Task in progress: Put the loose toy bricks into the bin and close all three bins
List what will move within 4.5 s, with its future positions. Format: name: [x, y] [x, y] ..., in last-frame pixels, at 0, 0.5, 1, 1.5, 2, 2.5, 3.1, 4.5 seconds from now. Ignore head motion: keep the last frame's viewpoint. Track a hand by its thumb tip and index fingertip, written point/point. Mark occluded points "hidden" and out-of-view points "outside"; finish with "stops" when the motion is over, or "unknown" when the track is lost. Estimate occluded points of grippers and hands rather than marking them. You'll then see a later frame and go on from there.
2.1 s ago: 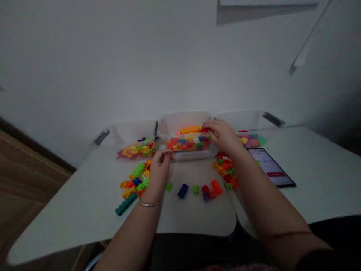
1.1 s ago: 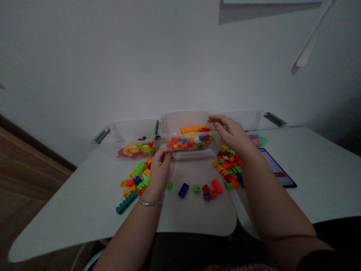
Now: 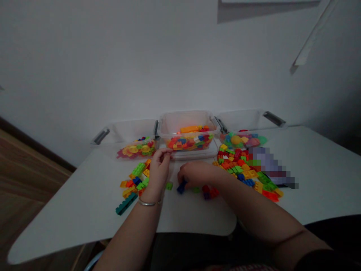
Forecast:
dark blue toy brick: [182, 187] [186, 172] [211, 123] [207, 134] stops
right hand: [186, 188]/[181, 185] [191, 175]/[183, 172] [217, 126]/[208, 122] [211, 136]/[204, 132] [210, 137]/[203, 127] [195, 149]/[188, 150] [176, 187]/[164, 189] [212, 125]/[207, 124]

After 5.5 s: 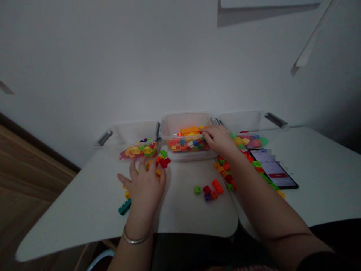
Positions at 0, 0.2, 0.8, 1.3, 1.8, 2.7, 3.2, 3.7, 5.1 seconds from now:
long teal toy brick: [125, 207] [137, 203] [161, 196] [175, 192] hidden hidden hidden hidden hidden
bunch of multicolored toy bricks: [148, 167] [149, 174] [156, 171] [165, 170] [169, 172] [175, 173] stops
left hand: [164, 169]/[159, 159] [150, 181]/[134, 171] [164, 179]/[159, 168] [166, 175]/[163, 165] [157, 173]/[154, 163] [166, 163]/[168, 154] [171, 156]/[168, 157] [167, 160]/[168, 152] [169, 171]/[167, 161]
right hand: [203, 133]/[201, 134] [204, 134]/[201, 131] [187, 181]/[181, 169] [179, 199]/[173, 181] [172, 206]/[168, 195] [183, 190]/[176, 176] [182, 195]/[174, 177] [182, 195]/[175, 178] [184, 188]/[179, 171]

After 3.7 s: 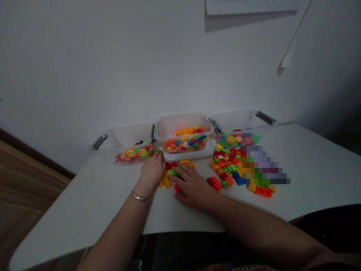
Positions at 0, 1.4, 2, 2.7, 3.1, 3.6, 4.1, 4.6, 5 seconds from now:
bunch of multicolored toy bricks: [171, 172] [171, 172] [181, 169] [185, 173] [182, 173] [180, 174] stops
small yellow toy brick: hidden hidden hidden hidden hidden [205, 161] [203, 159] [206, 123] hidden
left hand: [162, 161]/[163, 153] [165, 171]/[162, 162] [173, 162]/[171, 158] [197, 183]/[200, 167] [199, 189]/[206, 176] [194, 186]/[198, 180] [194, 186]/[198, 177] [190, 176]/[195, 174] [188, 174]/[192, 172]
right hand: [176, 194]/[170, 178] [179, 187]/[173, 171] [188, 182]/[184, 170] [215, 163]/[212, 156] [207, 161]/[205, 157] [207, 164]/[205, 161] [206, 159]/[205, 160] [209, 125]/[207, 124] [204, 130]/[199, 127]

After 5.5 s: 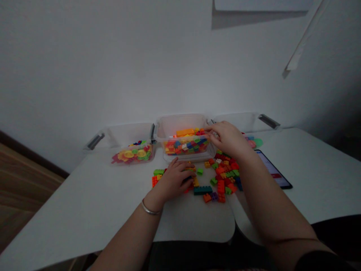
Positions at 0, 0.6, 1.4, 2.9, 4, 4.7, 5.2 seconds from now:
small dark orange toy brick: [212, 161] [212, 161] [212, 161] [212, 161] [209, 162] [201, 157] [207, 130]
right hand: [209, 134]/[204, 130] [210, 161]/[208, 162] [204, 159]/[203, 162] [204, 137]/[202, 137] [211, 155]/[209, 157] [203, 158]/[200, 157] [208, 131]/[205, 127]

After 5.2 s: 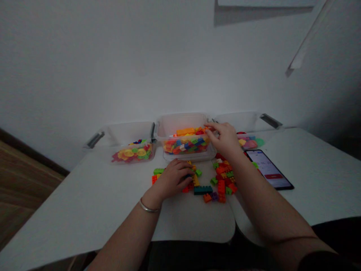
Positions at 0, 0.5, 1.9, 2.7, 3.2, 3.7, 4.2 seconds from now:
small green toy brick: [199, 172] [199, 172] [198, 170] [200, 139] [200, 139] hidden hidden
left hand: [192, 178]/[195, 176] [191, 178]/[194, 177] [191, 177]/[194, 174] [191, 177]/[194, 174] [191, 177]/[194, 174] [191, 177]/[194, 174] [184, 170]/[188, 167]
right hand: [207, 130]/[205, 126] [204, 134]/[205, 136] [197, 169]/[199, 169] [206, 139]/[196, 133] [203, 135]/[197, 132] [198, 144]/[197, 136] [200, 138]/[197, 137]

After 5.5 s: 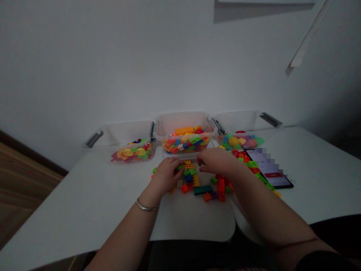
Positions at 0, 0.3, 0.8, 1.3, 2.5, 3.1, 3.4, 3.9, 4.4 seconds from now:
small green toy brick: [214, 180] [214, 180] [203, 169] [209, 130] hidden hidden hidden hidden hidden
right hand: [202, 169]/[201, 166] [219, 183]/[210, 174] [207, 170]/[201, 168] [211, 133]/[206, 127] [198, 137]/[198, 135] [198, 166]/[193, 170] [200, 174]/[195, 177] [204, 167]/[200, 171] [201, 180]/[199, 171]

